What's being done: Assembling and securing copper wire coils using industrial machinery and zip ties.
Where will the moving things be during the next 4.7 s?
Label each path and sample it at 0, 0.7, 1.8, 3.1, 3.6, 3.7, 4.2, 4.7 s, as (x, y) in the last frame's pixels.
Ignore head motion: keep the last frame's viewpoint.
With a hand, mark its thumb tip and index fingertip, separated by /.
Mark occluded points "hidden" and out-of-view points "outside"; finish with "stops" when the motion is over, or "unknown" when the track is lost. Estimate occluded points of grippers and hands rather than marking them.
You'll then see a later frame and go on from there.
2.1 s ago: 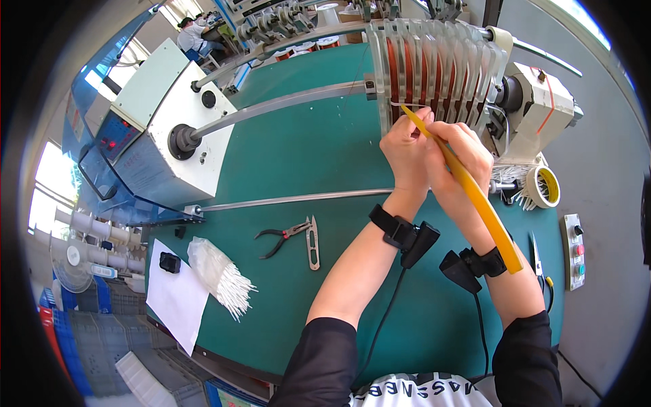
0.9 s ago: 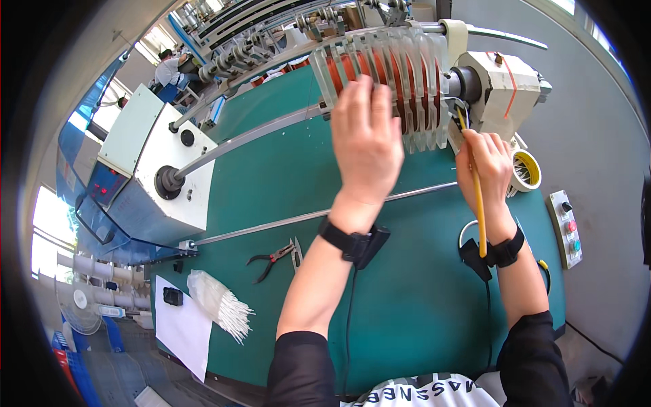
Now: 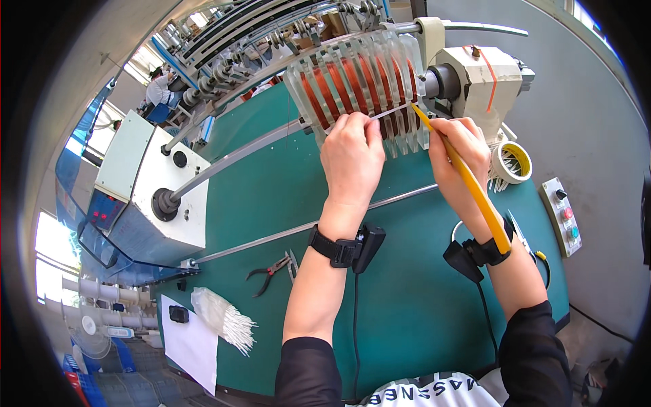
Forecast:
long yellow stick: (470, 178) (465, 183) (449, 183) (434, 179) (440, 177) (441, 178) (437, 178) (427, 179)
white tape strip: (389, 111) (382, 113) (371, 115) (364, 116) stops
left hand: (373, 123)/(367, 129) (360, 122)/(355, 125) (356, 125)/(348, 136) (345, 137)/(334, 131) (341, 138)/(340, 134) (348, 136)/(347, 132) (357, 130)/(355, 127) (364, 139)/(361, 130)
right hand: (435, 134)/(434, 128) (429, 139)/(428, 133) (412, 143)/(410, 135) (393, 146)/(390, 137) (396, 144)/(393, 133) (397, 144)/(394, 133) (395, 146)/(394, 137) (375, 144)/(373, 138)

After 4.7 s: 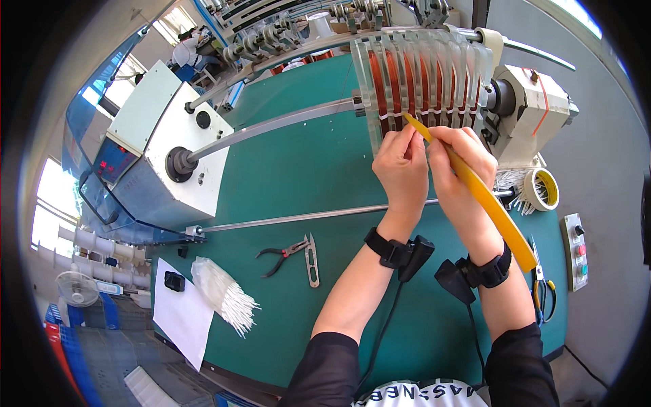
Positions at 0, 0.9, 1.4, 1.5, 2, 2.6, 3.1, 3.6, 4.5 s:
long yellow stick: (480, 191) (491, 194) (494, 193) (495, 193) (505, 190) (498, 192) (494, 194) (510, 234) (514, 254)
metal thread snips: (311, 261) (311, 261) (311, 261) (311, 261) (311, 261) (311, 261) (311, 261) (311, 261) (450, 288)
left hand: (415, 135)/(414, 125) (404, 121)/(401, 118) (405, 122)/(404, 118) (409, 125)/(409, 120) (400, 126)/(399, 119) (401, 122)/(399, 119) (406, 120)/(403, 119) (397, 119)/(389, 126) (434, 277)/(431, 266)
right hand: (435, 144)/(434, 137) (452, 150)/(452, 140) (451, 147)/(451, 138) (452, 146)/(452, 137) (461, 144)/(461, 135) (455, 145)/(454, 136) (450, 147)/(450, 138) (507, 234)/(507, 216) (452, 267)/(442, 271)

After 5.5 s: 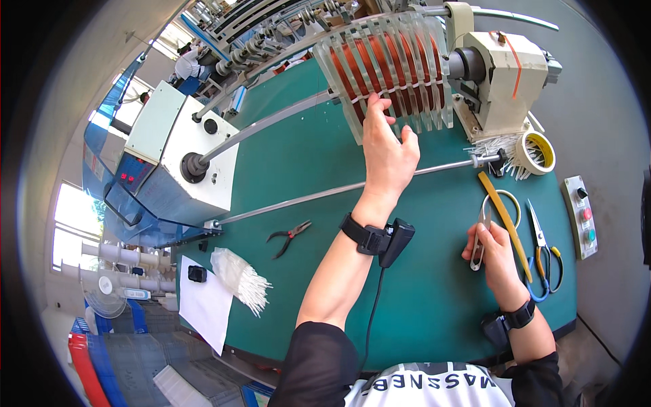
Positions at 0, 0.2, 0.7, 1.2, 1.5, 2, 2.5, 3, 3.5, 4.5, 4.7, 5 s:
metal thread snips: (478, 244) (479, 243) (485, 227) (463, 116) (455, 107) (443, 109) (429, 122) (406, 119) (394, 126) (321, 263) stops
left hand: (405, 128)/(387, 104) (409, 133)/(394, 105) (421, 128)/(398, 96) (366, 131)/(348, 112) (369, 131)/(353, 112) (370, 131)/(352, 113) (369, 132)/(351, 113) (371, 132)/(352, 113) (374, 132)/(353, 114) (246, 175)/(243, 156) (280, 116)/(273, 99) (323, 105)/(315, 104)
right hand: (479, 224)/(470, 232) (480, 223)/(470, 232) (485, 203)/(469, 211) (452, 92)/(450, 108) (446, 84)/(442, 97) (434, 89)/(429, 101) (416, 96)/(413, 109) (397, 98)/(395, 110) (385, 102)/(383, 114) (367, 225)/(368, 196) (454, 112)/(447, 94) (467, 73)/(447, 39)

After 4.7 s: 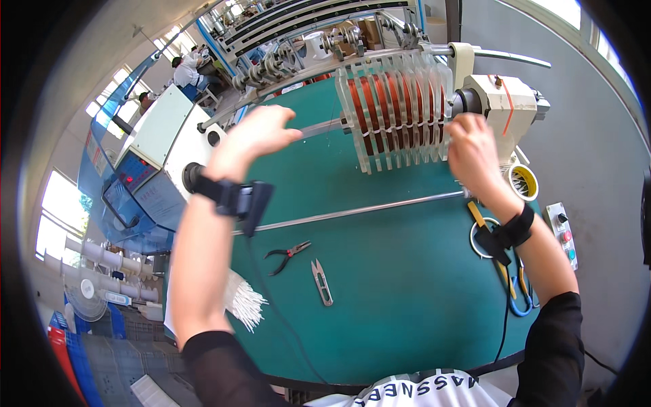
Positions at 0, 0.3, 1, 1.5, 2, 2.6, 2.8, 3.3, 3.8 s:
long metal shaft with end plate: (320, 128) (320, 127) (301, 233) (299, 342) (302, 361) (302, 361) (302, 361) (302, 361) (305, 326)
dark metal end collar: (461, 103) (462, 108) (481, 217) (477, 309) (455, 239) stops
stack of clear plastic divider plates: (398, 113) (399, 113) (415, 224) (386, 339) (402, 373) (402, 373) (402, 373) (402, 373) (388, 334)
bunch of copper wire coils: (395, 110) (397, 110) (418, 234) (385, 337) (401, 351) (401, 351) (401, 351) (401, 351) (389, 322)
white tape strip: (400, 126) (401, 127) (424, 261) (385, 336) (406, 342) (406, 342) (406, 342) (406, 342) (392, 324)
left hand: (293, 138)/(285, 120) (330, 131)/(322, 129) (321, 238)/(317, 239) (314, 344)/(307, 327) (396, 338)/(400, 309) (440, 280)/(437, 278) (457, 314)/(460, 296) (368, 327)/(366, 305) (294, 302)/(291, 312)
right hand: (452, 147)/(447, 130) (465, 110)/(451, 78) (495, 248)/(490, 215) (470, 301)/(468, 289) (512, 270)/(513, 256) (433, 346)/(442, 318) (486, 324)/(491, 303) (478, 337)/(494, 312) (328, 374)/(341, 355)

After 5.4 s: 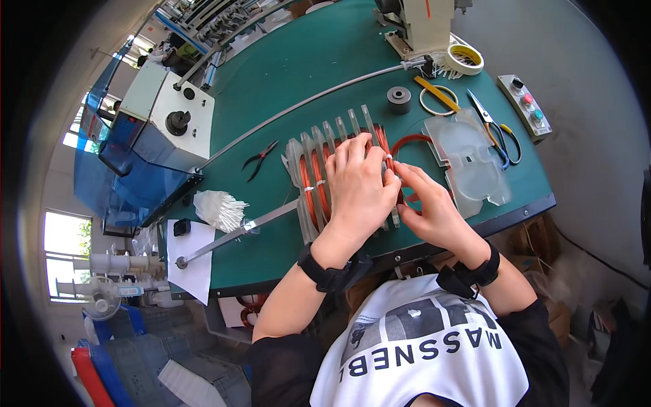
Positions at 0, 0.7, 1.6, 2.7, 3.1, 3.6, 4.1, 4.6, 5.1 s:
left hand: (388, 171)/(381, 158) (382, 170)/(382, 154) (369, 175)/(362, 160) (336, 182)/(326, 172) (331, 180)/(329, 174) (323, 191)/(313, 180) (319, 194)/(316, 187) (314, 190)/(308, 183) (312, 201)/(315, 193)
right hand: (409, 203)/(396, 163) (408, 195)/(392, 160) (398, 188)/(400, 163) (402, 174)/(401, 151) (368, 210)/(358, 173) (362, 200)/(358, 164) (392, 194)/(382, 162) (341, 228)/(323, 189) (415, 175)/(408, 150)

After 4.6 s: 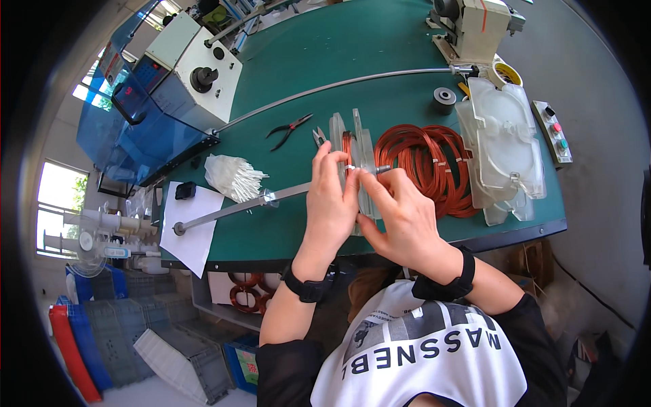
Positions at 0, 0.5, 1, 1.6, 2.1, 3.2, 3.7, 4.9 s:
long metal shaft with end plate: (285, 193) (285, 193) (285, 193) (285, 193) (285, 193) (285, 193) (289, 206) (332, 207)
dark metal end collar: (444, 100) (444, 100) (444, 100) (444, 100) (444, 100) (444, 100) (444, 100) (463, 111)
stack of clear plastic divider plates: (505, 146) (505, 146) (505, 146) (507, 146) (510, 174) (434, 171) (433, 178) (411, 175)
bunch of copper wire coils: (425, 168) (425, 168) (426, 162) (394, 115) (375, 113) stops
left hand: (352, 170)/(346, 162) (347, 182)/(351, 175) (448, 212)/(424, 178) (430, 141)/(409, 122) (476, 179)/(486, 183) (440, 263)/(435, 195) (253, 194)/(261, 210) (338, 203)/(328, 205)
right hand: (376, 214)/(368, 171) (459, 174)/(457, 149) (478, 238)/(480, 228) (558, 180)/(539, 176) (546, 222)/(517, 206) (455, 242)/(480, 169) (484, 198)/(474, 167) (478, 123)/(467, 108)

